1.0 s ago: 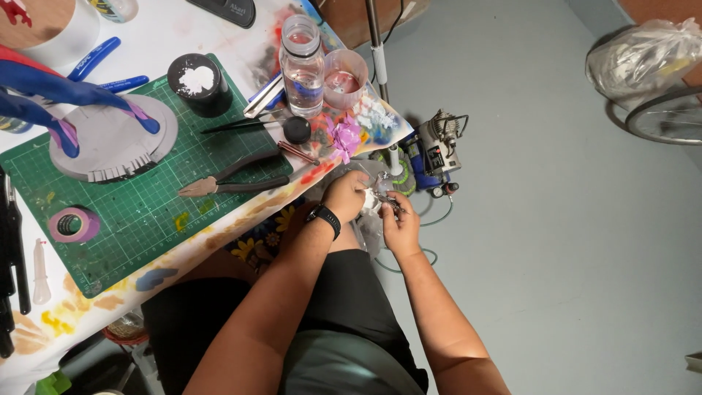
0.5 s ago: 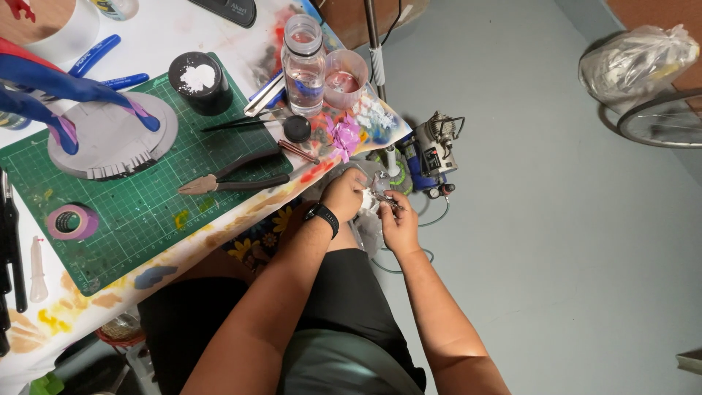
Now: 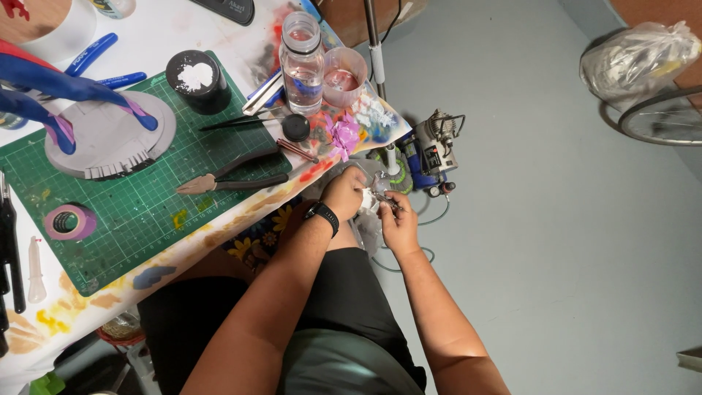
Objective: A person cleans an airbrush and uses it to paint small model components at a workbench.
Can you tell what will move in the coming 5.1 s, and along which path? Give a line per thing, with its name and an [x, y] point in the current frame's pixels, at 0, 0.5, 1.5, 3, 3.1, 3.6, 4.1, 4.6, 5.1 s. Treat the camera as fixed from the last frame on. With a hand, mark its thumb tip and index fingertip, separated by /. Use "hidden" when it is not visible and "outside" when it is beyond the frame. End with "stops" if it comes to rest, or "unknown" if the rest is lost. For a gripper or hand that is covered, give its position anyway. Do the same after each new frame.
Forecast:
silver airbrush: [389, 203] [391, 209] [392, 214] [361, 205] [360, 204] [361, 207] [377, 205] [370, 205] [370, 205]
white tissue: [369, 200] [371, 196] [378, 189] [292, 202] [290, 204] [294, 207] [357, 195] stops
left hand: [359, 191]/[362, 182] [364, 192]/[365, 184] [368, 193]/[370, 186] [293, 183]/[269, 173] [291, 186]/[266, 176] [295, 183]/[268, 182] [342, 198]/[341, 193] stops
right hand: [385, 203]/[387, 193] [386, 209]/[391, 197] [386, 214]/[388, 207] [366, 212]/[365, 210] [365, 210]/[366, 211] [365, 211]/[365, 206] [373, 208]/[374, 200] [366, 205]/[369, 200] [367, 204]/[370, 198]

